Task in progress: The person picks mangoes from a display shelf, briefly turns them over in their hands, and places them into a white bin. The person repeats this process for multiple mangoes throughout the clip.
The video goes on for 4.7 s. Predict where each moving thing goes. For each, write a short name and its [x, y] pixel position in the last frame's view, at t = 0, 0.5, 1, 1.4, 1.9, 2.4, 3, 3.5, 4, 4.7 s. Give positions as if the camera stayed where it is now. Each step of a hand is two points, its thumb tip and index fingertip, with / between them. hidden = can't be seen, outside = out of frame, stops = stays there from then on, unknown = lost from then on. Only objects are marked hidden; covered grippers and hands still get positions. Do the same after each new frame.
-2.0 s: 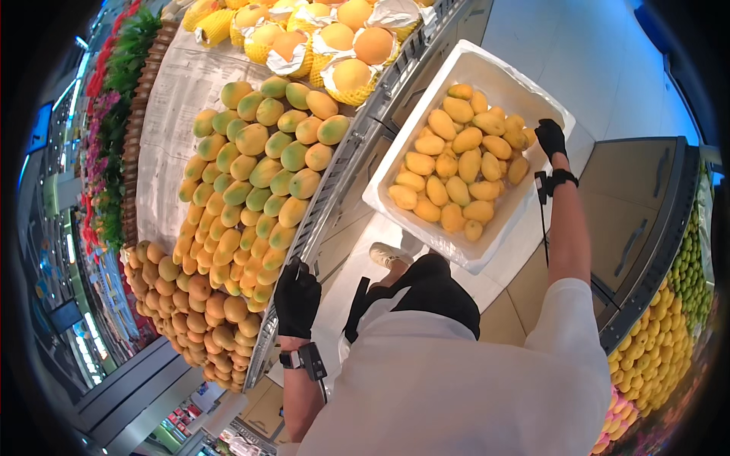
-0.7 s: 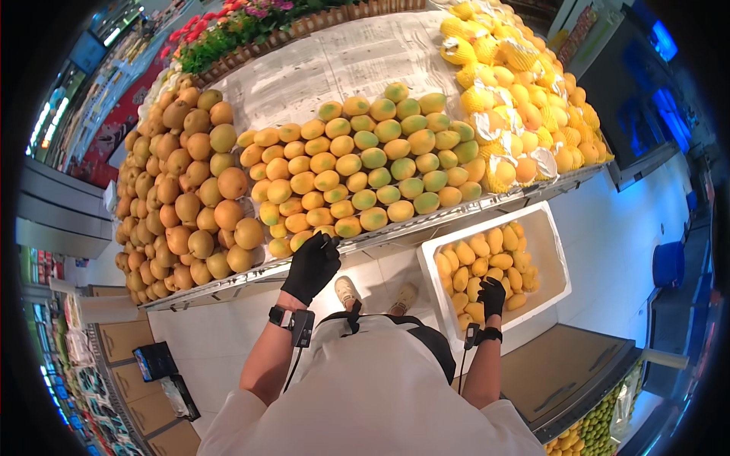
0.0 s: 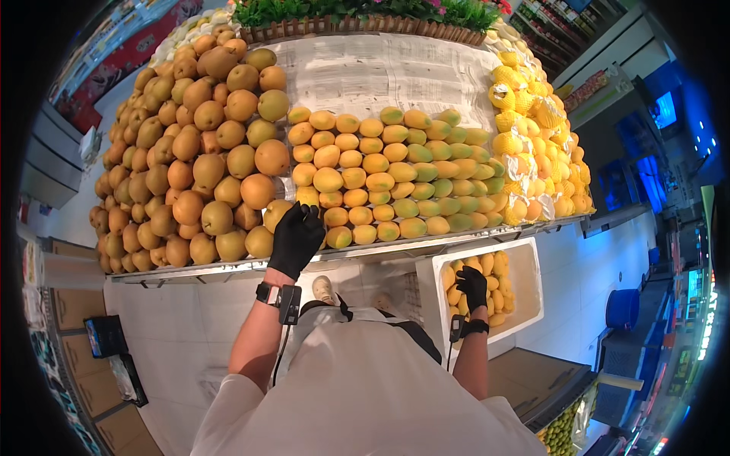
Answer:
yellow-green mango: [449, 117] [449, 117] [449, 117] [449, 117] [449, 117] [449, 117] [449, 114] [453, 112] [453, 114] [458, 100]
left hand: [300, 204]/[304, 209] [271, 203]/[275, 210] [263, 215]/[265, 220] [282, 226]/[288, 231] [260, 216]/[263, 221] [279, 208]/[285, 211] [267, 222]/[275, 222] [271, 221]/[280, 220] [270, 218]/[279, 215] [263, 210]/[271, 209]
right hand: [465, 268]/[463, 264] [456, 254]/[454, 251] [457, 243]/[456, 237] [478, 218]/[478, 214] [480, 163]/[480, 166] [464, 136]/[470, 132] [449, 115]/[450, 104] [449, 108]/[458, 98] [446, 114]/[460, 105] [459, 98]/[461, 98]

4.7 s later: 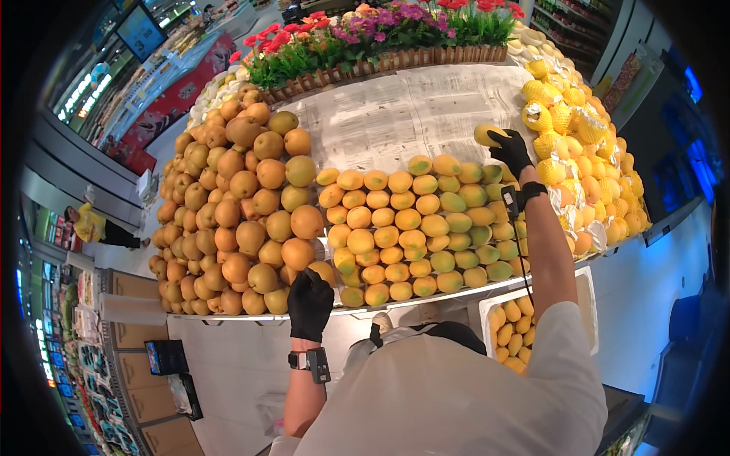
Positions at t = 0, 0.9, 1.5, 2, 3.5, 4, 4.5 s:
yellow-green mango: [489, 135] [395, 203] [354, 227] [338, 232] [544, 321] [524, 357] [521, 376]
left hand: [301, 272]/[308, 272] [377, 226]/[362, 185] [345, 225]/[357, 212] [330, 233]/[355, 232] [424, 263]/[439, 267] [429, 298]/[431, 288] [462, 305]/[469, 305]
right hand: [491, 131]/[495, 129] [400, 220]/[422, 177] [385, 234]/[387, 204] [359, 251]/[379, 221] [523, 327]/[532, 302] [523, 358]/[521, 359] [517, 388]/[517, 373]

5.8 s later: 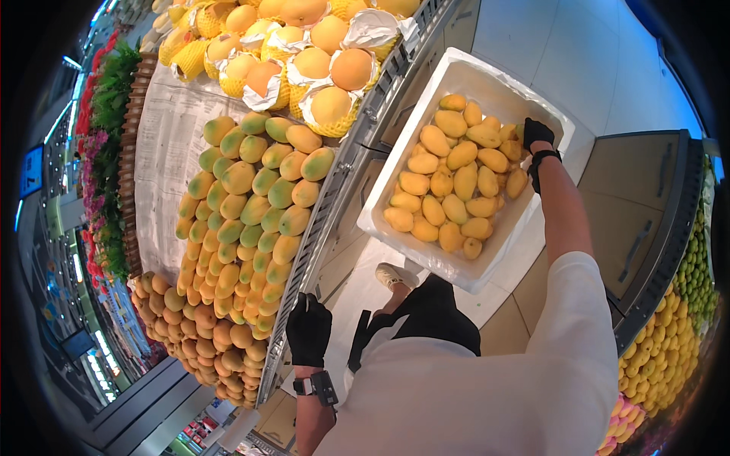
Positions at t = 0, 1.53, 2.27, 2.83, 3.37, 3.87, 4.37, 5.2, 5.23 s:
golden yellow mango: [188, 205] [188, 205] [188, 205] [188, 205] [188, 205] [188, 205] [188, 205] [196, 184] [195, 184]
left hand: [300, 299]/[308, 295] [250, 332]/[252, 327] [243, 360]/[239, 358] [241, 361]/[238, 358] [238, 356]/[236, 355] [235, 346]/[232, 345] [231, 336]/[226, 333] [225, 333]/[223, 331] [226, 333]/[224, 331]
right hand: [526, 123]/[526, 122] [460, 217]/[463, 206] [388, 242]/[391, 225] [363, 234]/[364, 218] [350, 241]/[352, 223] [307, 204]/[310, 186] [208, 193]/[193, 179] [196, 180]/[187, 168] [197, 181]/[187, 168]

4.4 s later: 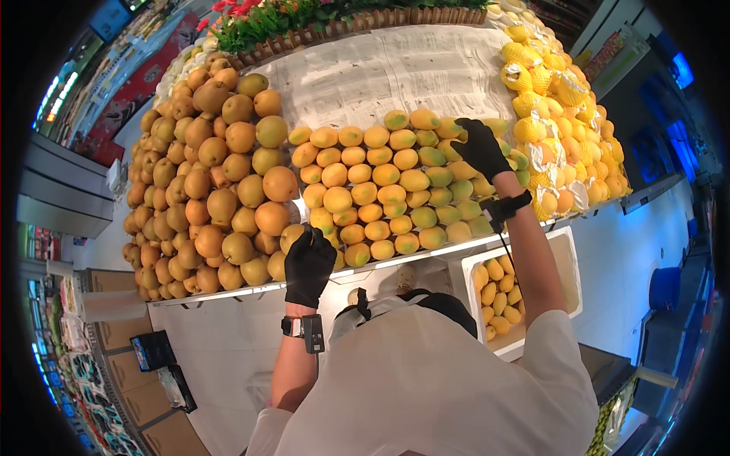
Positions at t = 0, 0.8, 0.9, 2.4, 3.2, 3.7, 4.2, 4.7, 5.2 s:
golden yellow mango: [424, 119] [424, 113] [423, 112] [426, 178] [325, 215] [328, 231] [334, 251] [381, 265] [464, 264]
left hand: [305, 232]/[309, 225] [309, 224]/[315, 220] [310, 225]/[316, 222] [423, 194]/[414, 159] [362, 241]/[358, 221] [323, 233]/[343, 216] [358, 259]/[324, 228] [388, 269]/[364, 240] [445, 271]/[444, 234]
right hand: [454, 140]/[458, 121] [423, 111]/[422, 94] [422, 112]/[421, 94] [430, 172]/[424, 162] [386, 225]/[382, 210] [355, 245]/[364, 214] [347, 260]/[355, 225] [380, 279]/[389, 228] [463, 274]/[464, 238]

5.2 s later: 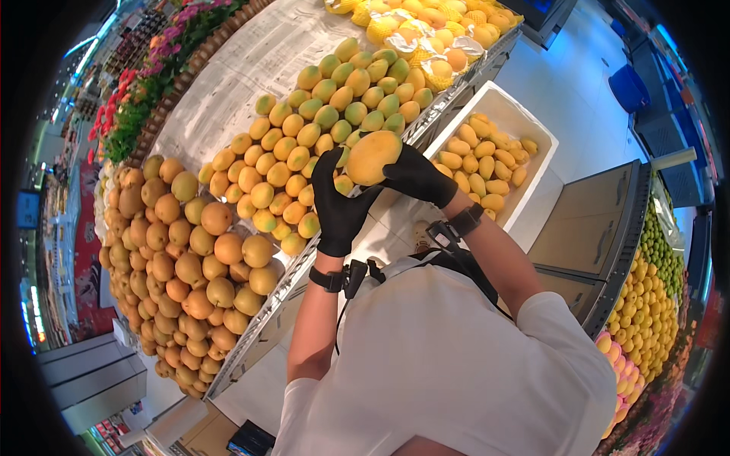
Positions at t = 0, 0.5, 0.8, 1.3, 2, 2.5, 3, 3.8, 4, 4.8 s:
golden yellow mango: [373, 157] [499, 152] [540, 162] [527, 159] [515, 139] [513, 136] stops
left hand: [373, 180]/[342, 150] [375, 190]/[369, 176] [378, 197]/[374, 187] [393, 197]/[392, 191] [383, 212]/[383, 206] [382, 206]/[383, 199] [374, 208]/[375, 201] [327, 220]/[326, 214] [304, 230]/[303, 224] [264, 262]/[263, 257]
right hand: [383, 168]/[368, 142] [502, 153]/[492, 154] [539, 159]/[535, 165] [520, 158]/[517, 160] [511, 146]/[517, 139] [511, 143]/[515, 143] [525, 159]/[527, 161] [487, 188]/[487, 186] [475, 191]/[477, 191] [435, 173]/[435, 167]

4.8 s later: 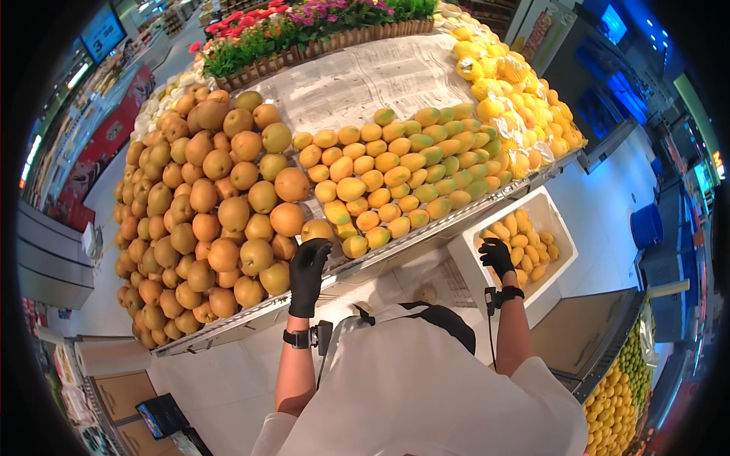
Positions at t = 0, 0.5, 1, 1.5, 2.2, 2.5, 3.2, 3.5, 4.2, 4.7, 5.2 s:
yellow mango with green patch: [384, 116] [384, 116] [384, 116] [384, 116] [386, 112] [387, 112] [387, 109] [372, 139] [339, 191] [334, 212] [385, 189]
left hand: [326, 246]/[326, 241] [317, 249]/[317, 243] [317, 253]/[316, 248] [327, 258]/[324, 255] [333, 263]/[329, 260] [335, 257]/[331, 255] [332, 228]/[329, 221] [354, 189]/[337, 163] [348, 207]/[328, 181] [345, 236]/[323, 200] [320, 243]/[311, 223]
right hand: [483, 243]/[483, 238] [478, 213]/[478, 206] [435, 145]/[434, 137] [381, 124]/[384, 105] [381, 116]/[380, 102] [382, 119]/[380, 106] [393, 117]/[382, 101] [380, 159]/[371, 120] [361, 214]/[347, 161] [347, 221]/[336, 187] [369, 217]/[362, 195]

